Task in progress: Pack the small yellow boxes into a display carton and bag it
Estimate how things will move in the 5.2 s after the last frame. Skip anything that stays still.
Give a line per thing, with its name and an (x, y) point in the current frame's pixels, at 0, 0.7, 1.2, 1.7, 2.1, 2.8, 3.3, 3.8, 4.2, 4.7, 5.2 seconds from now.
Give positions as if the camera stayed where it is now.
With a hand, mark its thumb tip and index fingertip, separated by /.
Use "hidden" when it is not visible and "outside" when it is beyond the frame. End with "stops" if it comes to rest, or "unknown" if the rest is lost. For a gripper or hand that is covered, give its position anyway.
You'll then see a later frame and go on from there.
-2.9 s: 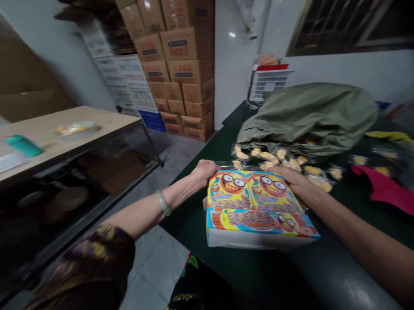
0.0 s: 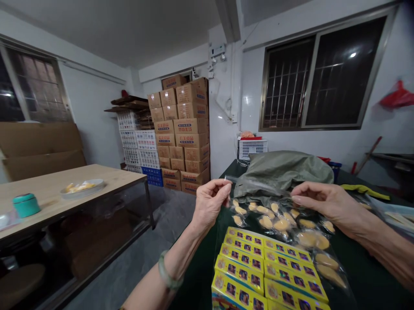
clear plastic wrapping sheet: (275, 228) (258, 287) (269, 290) (269, 304) (260, 303) (256, 305) (256, 304) (255, 281) (259, 283) (256, 306) (254, 307)
left hand: (233, 185)/(231, 185) (242, 220)/(254, 223) (251, 233)/(260, 240) (259, 237)/(258, 243) (253, 231)/(252, 239) (253, 236)/(253, 243) (250, 236)/(253, 242) (236, 215)/(233, 218) (239, 225)/(244, 229) (240, 241)/(251, 240) (239, 240)/(248, 239)
right hand: (288, 199)/(292, 201) (258, 238)/(255, 245) (283, 232)/(282, 240) (266, 238)/(263, 246) (263, 237)/(267, 249) (258, 235)/(259, 246) (258, 236)/(262, 245) (268, 239)/(273, 248) (257, 239)/(263, 255) (255, 242)/(261, 257) (252, 247)/(261, 259)

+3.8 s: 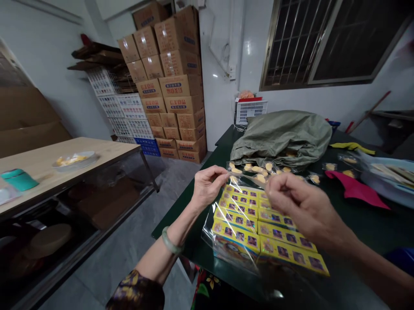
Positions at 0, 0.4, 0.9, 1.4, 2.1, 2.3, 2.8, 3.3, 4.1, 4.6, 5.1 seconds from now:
clear plastic wrapping sheet: (249, 228) (255, 230) (250, 249) (248, 249) (250, 248) (250, 248) (247, 248) (246, 248) (238, 250) stops
left hand: (231, 174)/(229, 177) (236, 183)/(240, 186) (236, 196)/(248, 195) (235, 196)/(244, 195) (236, 196)/(247, 195) (235, 195)/(247, 194) (237, 196)/(247, 195) (245, 199)/(247, 203) (239, 199)/(244, 208) (241, 198)/(241, 211) (236, 193)/(237, 203)
right hand: (266, 193)/(270, 200) (255, 194)/(260, 207) (253, 197)/(257, 209) (249, 201)/(257, 211) (251, 202)/(262, 213) (252, 202)/(262, 213) (249, 198)/(258, 209) (242, 199)/(249, 207) (243, 201)/(246, 211) (239, 200)/(244, 209) (238, 198)/(242, 208)

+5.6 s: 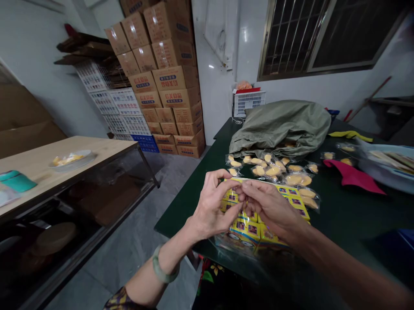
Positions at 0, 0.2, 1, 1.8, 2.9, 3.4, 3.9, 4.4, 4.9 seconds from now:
clear plastic wrapping sheet: (245, 234) (244, 235) (244, 242) (244, 245) (241, 251) (240, 244) (242, 247) stops
left hand: (242, 203)/(244, 188) (235, 196)/(241, 193) (224, 195)/(232, 196) (229, 198)/(238, 196) (228, 202)/(224, 214) (224, 194)/(227, 202) (231, 196)/(235, 207) (231, 193)/(233, 203) (232, 194)/(235, 206)
right hand: (238, 185)/(239, 196) (237, 187)/(239, 200) (235, 200)/(241, 206) (234, 195)/(242, 202) (235, 203)/(239, 210) (233, 200)/(238, 205) (237, 198)/(237, 206) stops

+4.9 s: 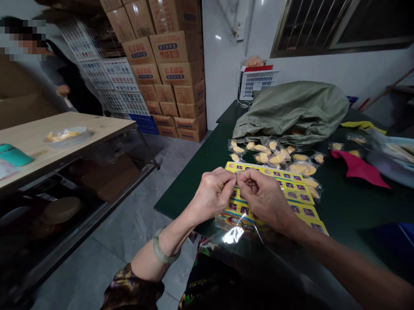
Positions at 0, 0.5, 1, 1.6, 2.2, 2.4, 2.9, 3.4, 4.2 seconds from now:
clear plastic wrapping sheet: (245, 234) (244, 231) (237, 220) (226, 245) outside outside outside outside outside
left hand: (238, 180)/(239, 193) (238, 177)/(237, 185) (233, 173)/(235, 174) (202, 191)/(202, 192) outside/(189, 298) outside/(185, 306) (180, 302)/(189, 298) (181, 294)/(189, 289) (182, 291)/(189, 290)
right hand: (241, 183)/(242, 191) (239, 179)/(242, 187) (244, 176)/(247, 172) (219, 196)/(216, 204) (196, 293)/(185, 295) (193, 296)/(183, 299) (194, 289)/(188, 286) (194, 280)/(190, 280) (195, 281)/(190, 279)

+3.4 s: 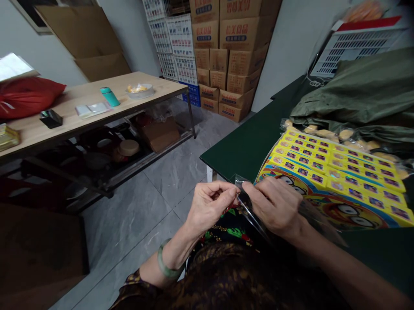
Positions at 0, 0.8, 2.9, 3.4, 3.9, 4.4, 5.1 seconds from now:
clear plastic wrapping sheet: (275, 220) (276, 222) (305, 202) (413, 210) (399, 232) outside (389, 112)
left hand: (239, 190)/(240, 194) (240, 189)/(240, 195) (235, 177)/(239, 183) (342, 146)/(325, 159) (396, 124)/(377, 133) (404, 103)/(403, 108) (385, 35)/(384, 38)

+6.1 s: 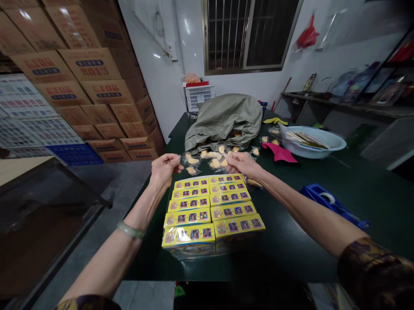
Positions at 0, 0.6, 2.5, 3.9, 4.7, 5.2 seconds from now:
stack of small yellow boxes: (212, 215) (212, 215) (218, 225) (225, 228) stops
clear plastic wrapping sheet: (207, 194) (209, 197) (215, 207) (222, 220) (220, 220) (222, 223)
left hand: (185, 156)/(178, 159) (186, 163)/(179, 164) (184, 177)/(175, 181) (180, 211)/(178, 224) (175, 211)/(167, 213) (198, 246)/(199, 217)

